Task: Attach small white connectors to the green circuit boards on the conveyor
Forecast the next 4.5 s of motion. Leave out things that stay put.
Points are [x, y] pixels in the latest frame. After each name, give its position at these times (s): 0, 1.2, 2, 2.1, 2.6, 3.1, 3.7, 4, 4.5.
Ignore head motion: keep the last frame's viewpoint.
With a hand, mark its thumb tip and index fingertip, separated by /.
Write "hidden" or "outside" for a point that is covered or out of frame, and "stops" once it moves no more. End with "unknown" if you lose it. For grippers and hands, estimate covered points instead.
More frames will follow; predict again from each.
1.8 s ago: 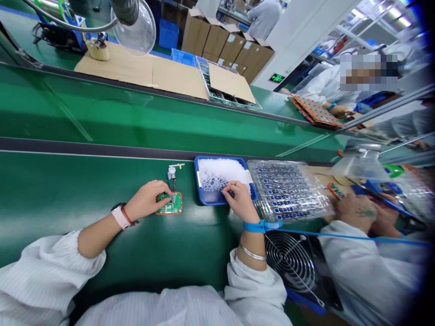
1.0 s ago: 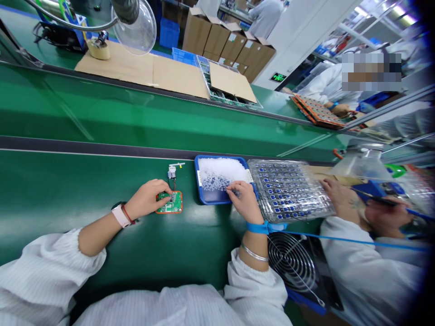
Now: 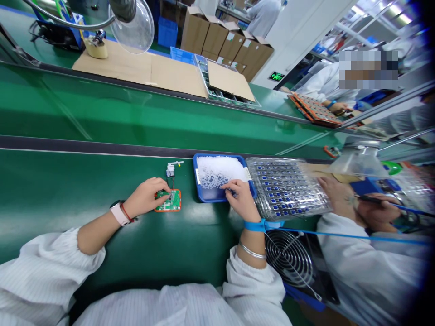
right hand: [228, 190]/[221, 188] [217, 176]/[217, 179] [213, 179]/[212, 181] [213, 179]/[212, 181] [216, 180]/[213, 179] [217, 183]/[211, 179] stops

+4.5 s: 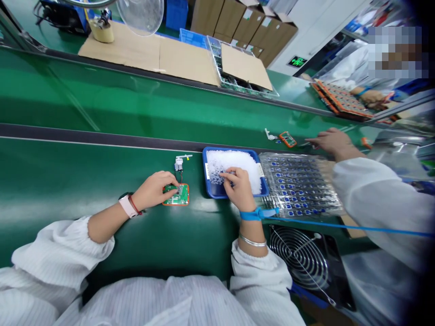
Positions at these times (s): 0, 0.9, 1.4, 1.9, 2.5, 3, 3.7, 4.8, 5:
right hand: [227, 179]/[219, 175] [248, 176]/[248, 178] [242, 179]/[241, 181] [237, 182]/[236, 185] [235, 186]/[231, 187] [234, 187]/[228, 189] [230, 187]/[224, 189] [240, 181]/[238, 183] [239, 181]/[238, 183]

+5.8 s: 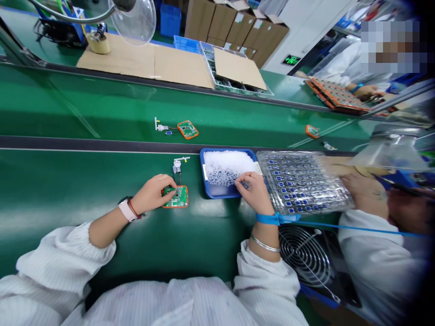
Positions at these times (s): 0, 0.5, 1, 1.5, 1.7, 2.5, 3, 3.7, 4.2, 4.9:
green circuit board in orange case: [175, 197] [175, 197] [103, 99] outside stops
green circuit board in orange case: [188, 129] [188, 129] [188, 129] [159, 127] [153, 124] [177, 183] [170, 197] stops
left hand: [174, 192]/[176, 191] [176, 210]/[178, 188] [115, 109]/[99, 97] [165, 134]/[156, 113] [162, 131]/[156, 111] [179, 195]/[179, 173] [177, 191]/[178, 192] [172, 188]/[173, 188] [175, 190]/[175, 189] [175, 190]/[177, 192]
right hand: [236, 181]/[235, 184] [232, 180]/[232, 183] [233, 179]/[232, 180] [232, 183]/[232, 187] [232, 182]/[231, 186] [216, 183]/[214, 187] [181, 190]/[180, 194] [183, 187]/[181, 192] [230, 185]/[230, 189] [180, 190]/[178, 193]

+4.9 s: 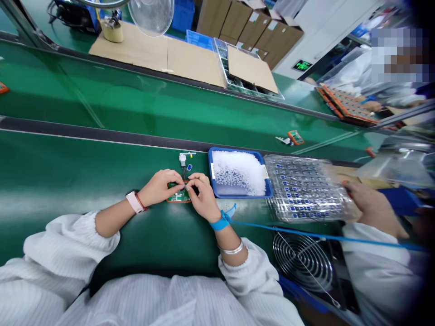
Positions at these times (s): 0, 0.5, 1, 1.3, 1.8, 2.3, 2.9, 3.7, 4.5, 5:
green circuit board in orange case: [179, 192] [181, 193] [185, 191] [191, 185] [159, 100] [78, 93] stops
left hand: [184, 186]/[185, 188] [182, 183]/[181, 188] [182, 205]/[184, 183] [183, 197]/[183, 175] [158, 114]/[141, 95] [155, 135]/[151, 118] [153, 156]/[155, 147] stops
right hand: [188, 186]/[187, 190] [186, 185]/[185, 189] [250, 173]/[250, 175] [243, 173]/[244, 175] [242, 171]/[242, 174] [247, 174]/[246, 177] [240, 185]/[240, 188] [241, 187]/[237, 188] [243, 188]/[239, 189] [247, 189]/[239, 188]

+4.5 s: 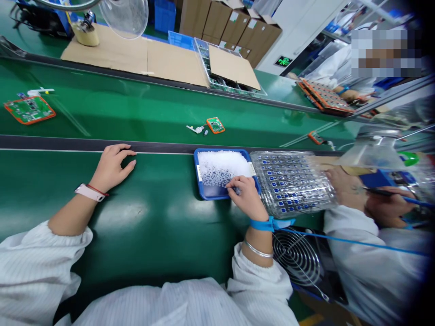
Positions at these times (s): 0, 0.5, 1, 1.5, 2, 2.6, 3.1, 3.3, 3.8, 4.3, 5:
green circuit board in orange case: [215, 125] [215, 125] [215, 125] [215, 125] [215, 125] [170, 118] [171, 121] [177, 154] [163, 171] [161, 203] [160, 211]
left hand: [135, 161]/[137, 155] [135, 161]/[137, 155] [135, 161]/[137, 155] [135, 162]/[138, 155] [136, 161]/[137, 155] [170, 133]/[165, 115] [172, 137]/[174, 113] [167, 163]/[186, 147] [164, 180]/[162, 159] [162, 210]/[166, 188] [169, 199]/[170, 201]
right hand: [230, 188]/[227, 189] [234, 188]/[227, 188] [234, 187]/[227, 188] [236, 188]/[228, 189] [235, 189]/[226, 190] [237, 181]/[237, 183] [239, 182]/[238, 184] [237, 184]/[235, 187] [236, 183]/[235, 187] [234, 182]/[234, 187] [170, 200]/[170, 204]

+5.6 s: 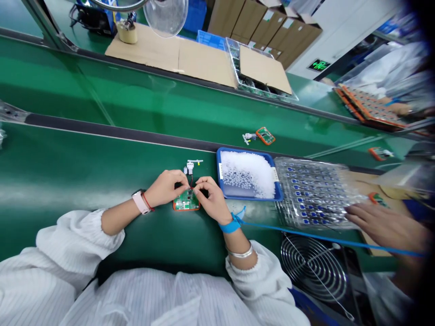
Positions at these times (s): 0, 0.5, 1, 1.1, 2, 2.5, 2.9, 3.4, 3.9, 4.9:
green circuit board in orange case: [186, 201] [186, 201] [187, 200] [188, 201] [189, 200] [187, 200] [186, 200] [188, 197] [148, 93] [107, 103]
green circuit board in orange case: [265, 136] [265, 136] [265, 136] [265, 136] [265, 136] [265, 136] [265, 136] [265, 136] [265, 136] [183, 112]
left hand: [188, 187]/[188, 192] [191, 191]/[191, 196] [188, 191]/[188, 195] [189, 192]/[189, 194] [190, 193]/[192, 192] [192, 191]/[194, 194] [189, 192]/[189, 197] [190, 205]/[192, 189] [158, 107]/[140, 86] [167, 118]/[162, 123]
right hand: [195, 189]/[194, 193] [193, 192]/[194, 197] [194, 192]/[193, 196] [198, 190]/[197, 195] [253, 185]/[252, 189] [196, 191]/[194, 195] [195, 192]/[194, 196] [200, 189]/[197, 193] [244, 178]/[242, 181] [256, 186]/[255, 189]

